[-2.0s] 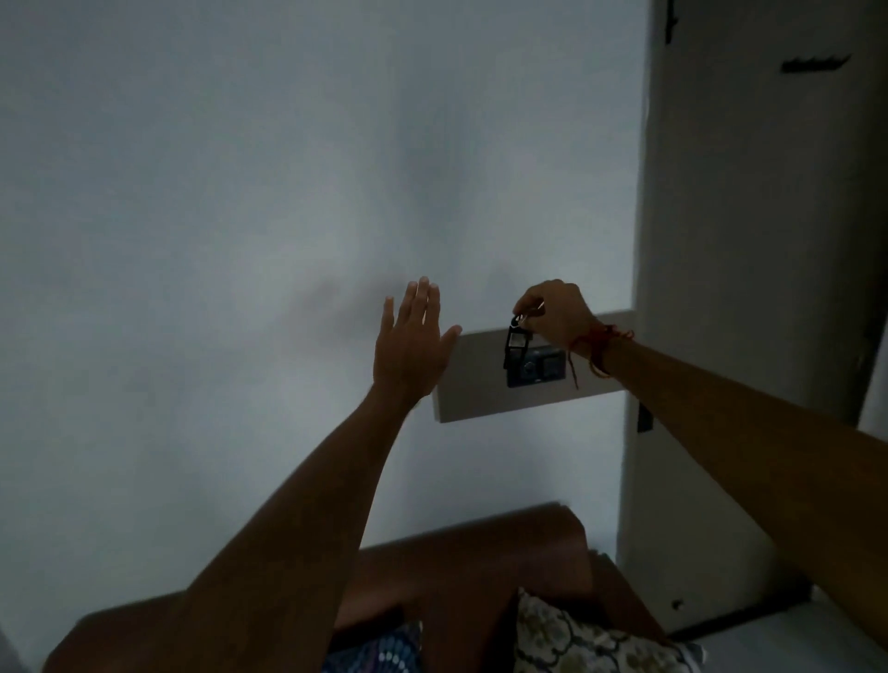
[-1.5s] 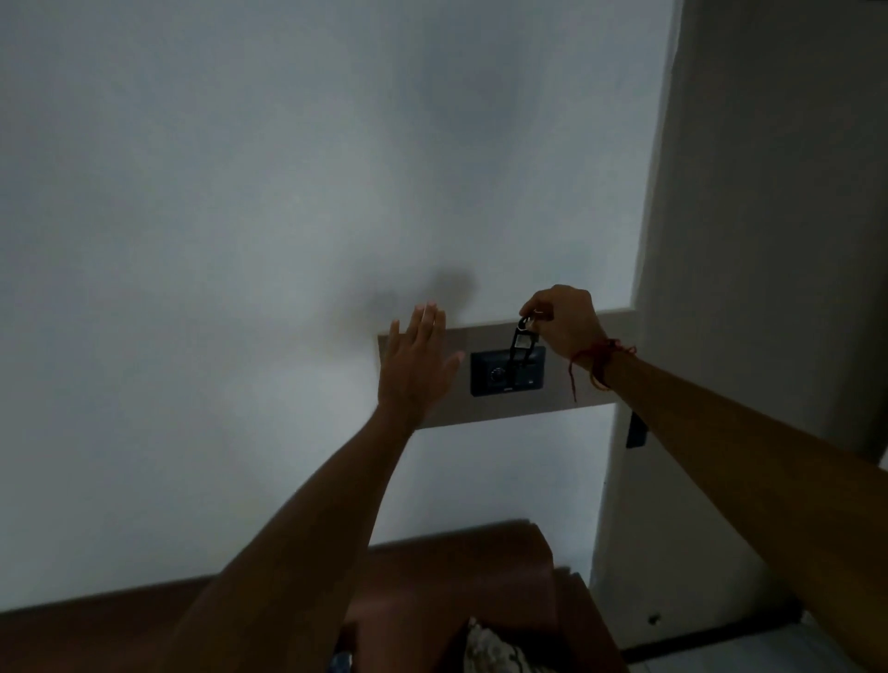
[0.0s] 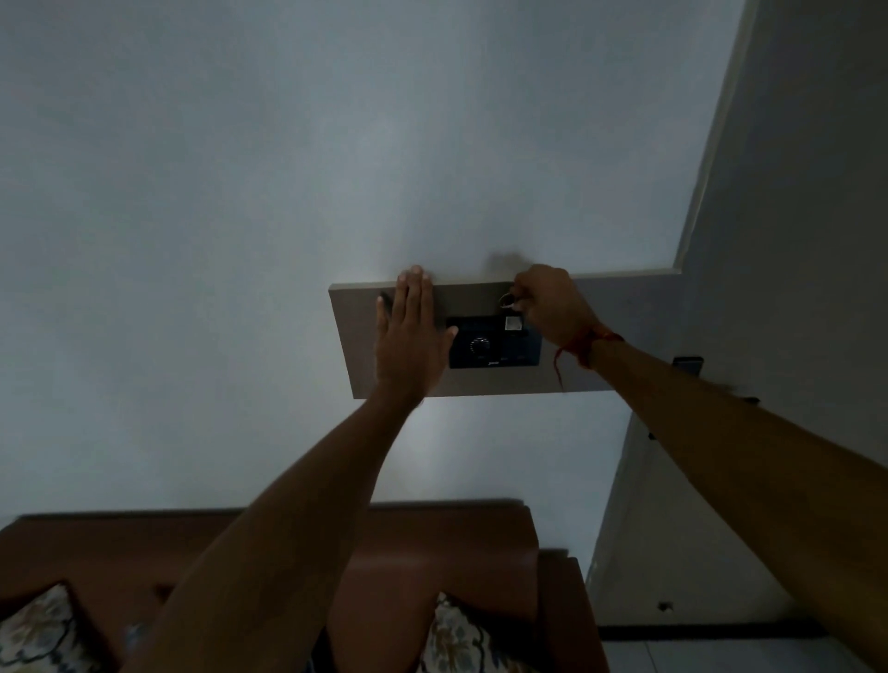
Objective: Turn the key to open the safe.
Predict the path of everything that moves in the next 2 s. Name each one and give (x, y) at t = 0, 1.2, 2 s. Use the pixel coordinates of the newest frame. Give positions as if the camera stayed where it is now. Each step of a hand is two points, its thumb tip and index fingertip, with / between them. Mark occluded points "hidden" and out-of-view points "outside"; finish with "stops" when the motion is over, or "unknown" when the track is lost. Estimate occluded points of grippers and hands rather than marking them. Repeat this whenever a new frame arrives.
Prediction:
right hand: (527, 303)/(527, 304) (537, 287)/(527, 278) (524, 306)/(524, 314)

